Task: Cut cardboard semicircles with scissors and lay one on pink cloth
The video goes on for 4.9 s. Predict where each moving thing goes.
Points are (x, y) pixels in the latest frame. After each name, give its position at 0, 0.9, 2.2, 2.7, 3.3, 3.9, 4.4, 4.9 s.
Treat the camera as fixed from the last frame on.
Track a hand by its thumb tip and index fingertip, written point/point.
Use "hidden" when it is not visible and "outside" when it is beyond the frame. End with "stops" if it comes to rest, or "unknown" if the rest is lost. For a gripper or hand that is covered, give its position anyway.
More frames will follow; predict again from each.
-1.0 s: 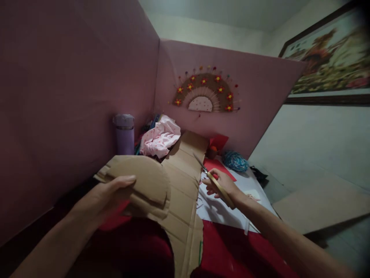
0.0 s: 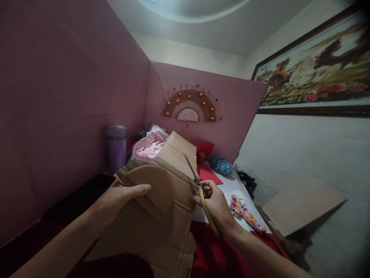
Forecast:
gold-handled scissors: (199, 186) (201, 152) (192, 175) (195, 174) (196, 174) (200, 171) (202, 172) (204, 171)
stack of cardboard semicircles: (149, 188) (157, 158) (163, 159) (169, 158) (177, 172) (181, 173) stops
long creased cardboard sheet: (172, 197) (177, 165) (179, 159) (179, 152) stops
left hand: (153, 184)/(152, 175) (159, 157)/(160, 154) (164, 158)/(162, 158) (167, 157)/(167, 156) (178, 170)/(179, 169) (179, 171)/(179, 165) (177, 169)/(176, 164) (176, 167)/(176, 163)
right hand: (195, 198)/(197, 187) (194, 157)/(201, 151) (184, 175)/(191, 177) (187, 175)/(194, 176) (190, 178)/(198, 170) (191, 177)/(199, 171) stops

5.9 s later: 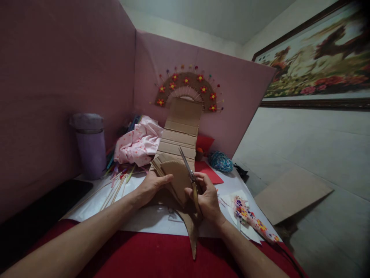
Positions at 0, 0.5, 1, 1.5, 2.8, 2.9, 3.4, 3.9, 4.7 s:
gold-handled scissors: (193, 182) (193, 180) (193, 179) (193, 178) (202, 175) stops
right hand: (185, 189)/(191, 176) (185, 189)/(190, 177) (187, 186)/(192, 173) (187, 186)/(193, 173) (191, 180)/(198, 172) stops

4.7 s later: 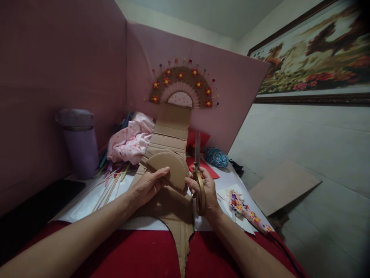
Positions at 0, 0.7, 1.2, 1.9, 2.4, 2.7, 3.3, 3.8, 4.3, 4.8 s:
gold-handled scissors: (198, 171) (195, 173) (194, 171) (197, 169) (186, 180) stops
stack of cardboard semicircles: (169, 168) (169, 169) (168, 169) (153, 153) (145, 145) (147, 146) stops
left hand: (170, 170)/(171, 166) (174, 171)/(176, 171) (174, 171)/(178, 176) (160, 156)/(160, 155) (152, 146)/(151, 143) (155, 148)/(154, 145) stops
right hand: (186, 178)/(193, 167) (183, 180)/(191, 167) (184, 181)/(189, 169) (204, 166)/(191, 170) (195, 176)/(179, 184) (192, 177)/(179, 184) (190, 178)/(179, 183) (185, 181)/(179, 184) (180, 183)/(180, 184) (179, 183)/(180, 185)

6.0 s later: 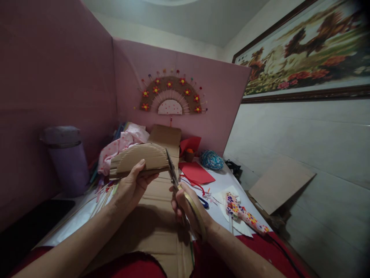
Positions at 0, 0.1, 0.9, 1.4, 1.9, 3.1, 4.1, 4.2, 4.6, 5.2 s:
stack of cardboard semicircles: (140, 158) (140, 158) (141, 158) (140, 158) (143, 160) (145, 161) (145, 164) (145, 164) (145, 167) (145, 168)
left hand: (147, 161)/(146, 157) (147, 161)/(146, 157) (148, 161)/(149, 158) (147, 161)/(147, 158) (149, 163)/(150, 161) (150, 165)/(155, 164) (150, 167)/(154, 167) (149, 167)/(154, 167) (149, 170)/(154, 171) (148, 172)/(153, 174)
right hand: (179, 188)/(171, 192) (177, 187)/(172, 193) (174, 190)/(172, 194) (169, 192)/(175, 194) (173, 189)/(172, 190) (171, 193)/(176, 191) (173, 192)/(174, 192) (171, 193)/(175, 193) (173, 191)/(172, 188) (170, 195)/(175, 194)

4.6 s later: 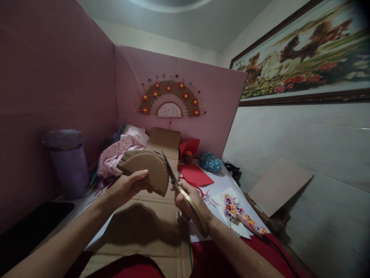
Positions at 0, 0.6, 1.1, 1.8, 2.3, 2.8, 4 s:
gold-handled scissors: (177, 187) (178, 188) (176, 188) (175, 190) (176, 190) (174, 190) (173, 193)
stack of cardboard semicircles: (145, 169) (145, 171) (145, 175) (145, 178) (146, 180) (146, 183) (144, 189)
left hand: (149, 173)/(154, 173) (148, 174)/(153, 176) (147, 177)/(150, 181) (147, 180)/(149, 179) (147, 182)/(150, 181) (145, 186)/(149, 185) (142, 191)/(149, 187)
right hand: (172, 193)/(172, 190) (170, 197)/(175, 196) (174, 194)/(172, 194) (170, 198)/(172, 196) (169, 201)/(175, 199) (172, 199)/(171, 198) (171, 203)/(170, 202)

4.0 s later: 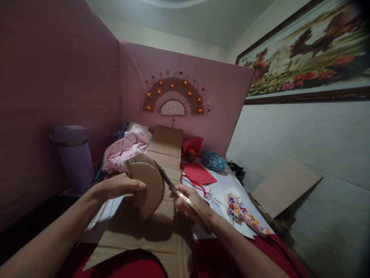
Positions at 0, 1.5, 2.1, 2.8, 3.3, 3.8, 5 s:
gold-handled scissors: (175, 190) (174, 194) (173, 195) (173, 197) (173, 195) (172, 196) (173, 198)
stack of cardboard semicircles: (147, 185) (143, 192) (143, 195) (142, 198) (144, 199) (144, 201) (143, 207)
left hand: (144, 187)/(151, 183) (139, 196)/(145, 195) (137, 200)/(146, 196) (135, 202)/(144, 201) (137, 204)/(145, 201) (138, 207)/(146, 203) (136, 213)/(147, 207)
right hand: (173, 200)/(172, 199) (166, 209)/(175, 205) (170, 211)/(172, 203) (168, 212)/(174, 207) (174, 213)/(171, 203) (168, 213)/(171, 207) (172, 212)/(172, 210)

